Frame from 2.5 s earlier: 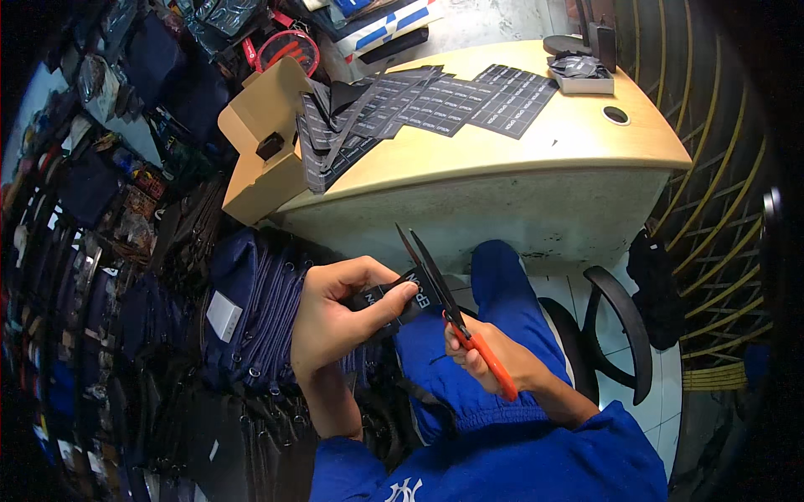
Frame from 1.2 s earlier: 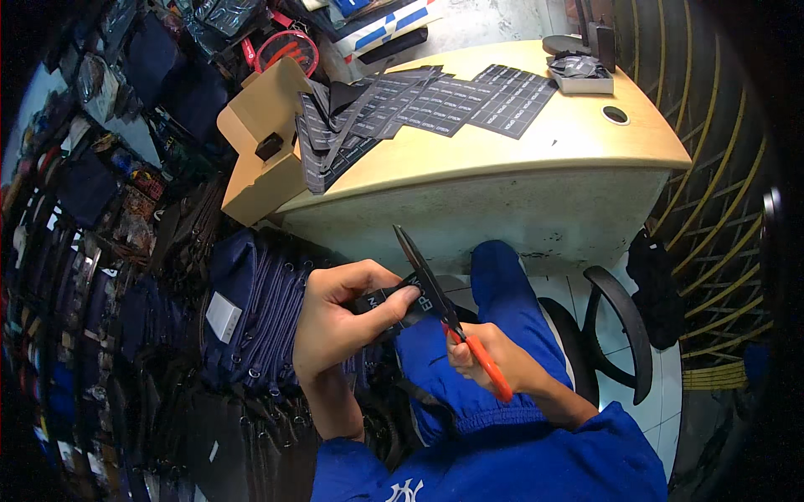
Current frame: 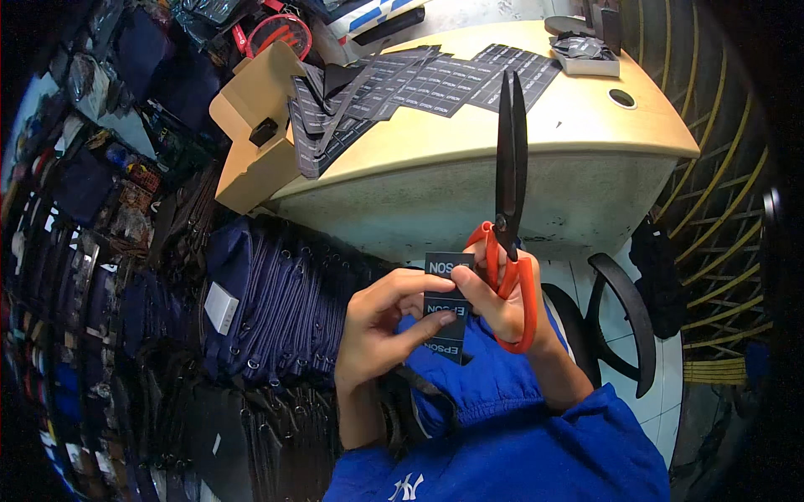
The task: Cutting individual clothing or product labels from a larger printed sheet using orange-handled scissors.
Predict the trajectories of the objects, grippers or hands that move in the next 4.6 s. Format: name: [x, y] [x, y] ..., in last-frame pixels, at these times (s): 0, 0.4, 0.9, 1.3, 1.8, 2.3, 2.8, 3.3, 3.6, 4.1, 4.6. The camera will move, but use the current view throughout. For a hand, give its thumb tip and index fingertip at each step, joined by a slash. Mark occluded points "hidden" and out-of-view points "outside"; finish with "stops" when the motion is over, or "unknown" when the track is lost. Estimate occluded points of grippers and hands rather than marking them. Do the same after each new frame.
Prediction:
orange-handled scissors: [507, 236] [498, 231] [521, 274] [515, 284] [505, 288] [501, 292] stops
black EPSON label strip: [446, 307] [410, 267] [419, 253] [428, 268] [429, 278] stops
left hand: [447, 319]/[444, 278] [421, 299]/[404, 231] [424, 283]/[416, 214] [428, 299]/[432, 227] [424, 309]/[437, 234] [424, 312]/[439, 236] stops
right hand: [453, 275]/[466, 272] [498, 276]/[486, 255] [534, 323]/[532, 286] [540, 327]/[525, 298] [525, 325]/[524, 306] [531, 336]/[515, 309] [532, 338]/[515, 312] [530, 330]/[512, 310] [528, 331]/[515, 312] [516, 319]/[516, 313] [516, 320]/[519, 314]

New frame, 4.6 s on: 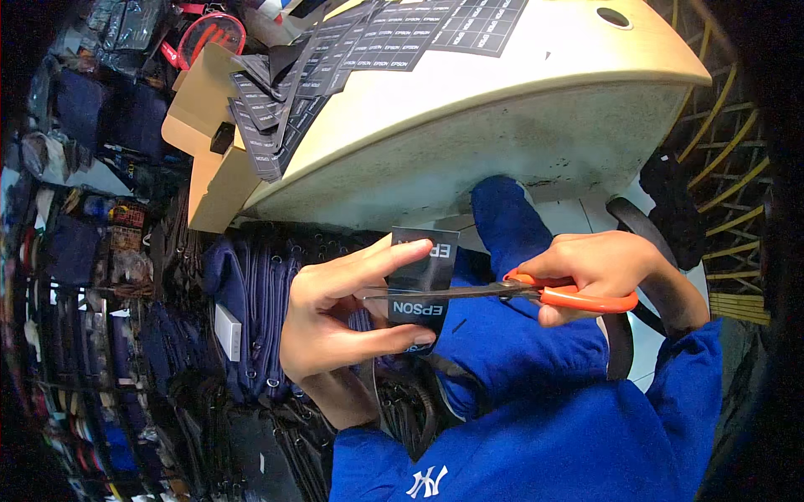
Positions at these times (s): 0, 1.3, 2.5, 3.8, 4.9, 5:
orange-handled scissors: [513, 290] [515, 289] [534, 135] [448, 183] [522, 242] [528, 247]
black EPSON label strip: [418, 301] [417, 315] [475, 272] [431, 285] [379, 302] [379, 302]
single black EPSON label: hidden [426, 260] [492, 190] hidden hidden hidden
left hand: [419, 338]/[417, 240] [421, 340]/[418, 247] [480, 293]/[474, 200] [438, 277]/[401, 224] [393, 308]/[359, 252] [392, 308]/[358, 250]
right hand: [534, 327]/[537, 304] [533, 325]/[563, 305] [511, 196]/[521, 194] [441, 252]/[445, 243] [528, 281]/[524, 260] [537, 284]/[532, 261]

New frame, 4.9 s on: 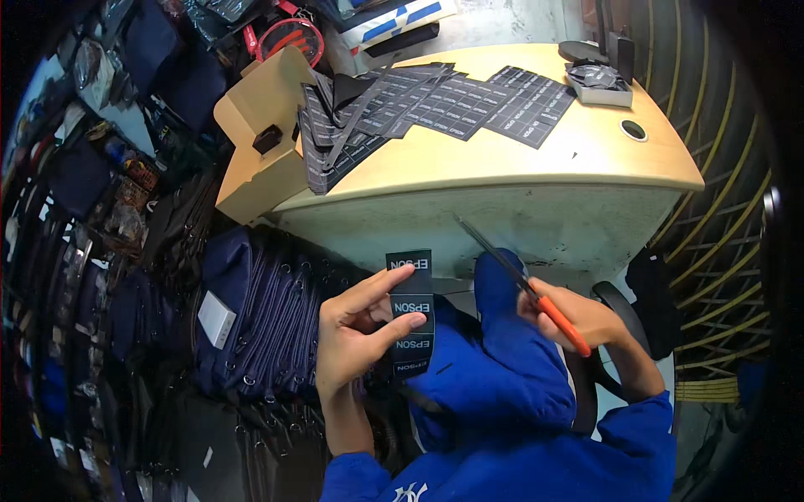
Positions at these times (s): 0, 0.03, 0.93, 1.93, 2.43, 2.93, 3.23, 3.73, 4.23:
orange-handled scissors: [529, 290] [532, 295] [511, 341] stops
black EPSON label strip: [411, 312] [411, 312] [437, 344] [437, 340] [436, 339] [436, 341] [435, 342] [436, 343] [433, 352]
left hand: [420, 320]/[407, 267] [419, 320]/[406, 266] [439, 359]/[448, 291] stops
right hand: [530, 318]/[526, 306] [535, 322]/[531, 308] [535, 374]/[531, 354] [531, 371]/[527, 357] [528, 369]/[526, 357] [523, 365]/[526, 359] [525, 364]/[530, 360] [525, 367]/[535, 361] [525, 368]/[541, 360]

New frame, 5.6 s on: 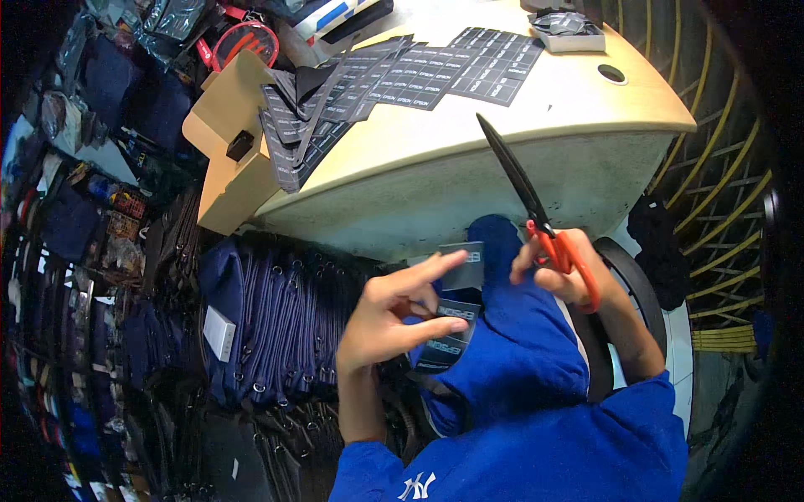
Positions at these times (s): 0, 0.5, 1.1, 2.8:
orange-handled scissors: [541, 223] [504, 227] [552, 82] [600, 138]
black EPSON label strip: [447, 336] [479, 306] [493, 142] [546, 156]
single black EPSON label: [461, 265] [493, 239] [487, 77] [490, 75]
left hand: [459, 327]/[459, 255] [489, 292]/[490, 236] [499, 110]/[488, 79] unknown
right hand: [530, 281]/[527, 272] [490, 273]/[482, 257] [516, 111]/[517, 113] [555, 164]/[564, 163]

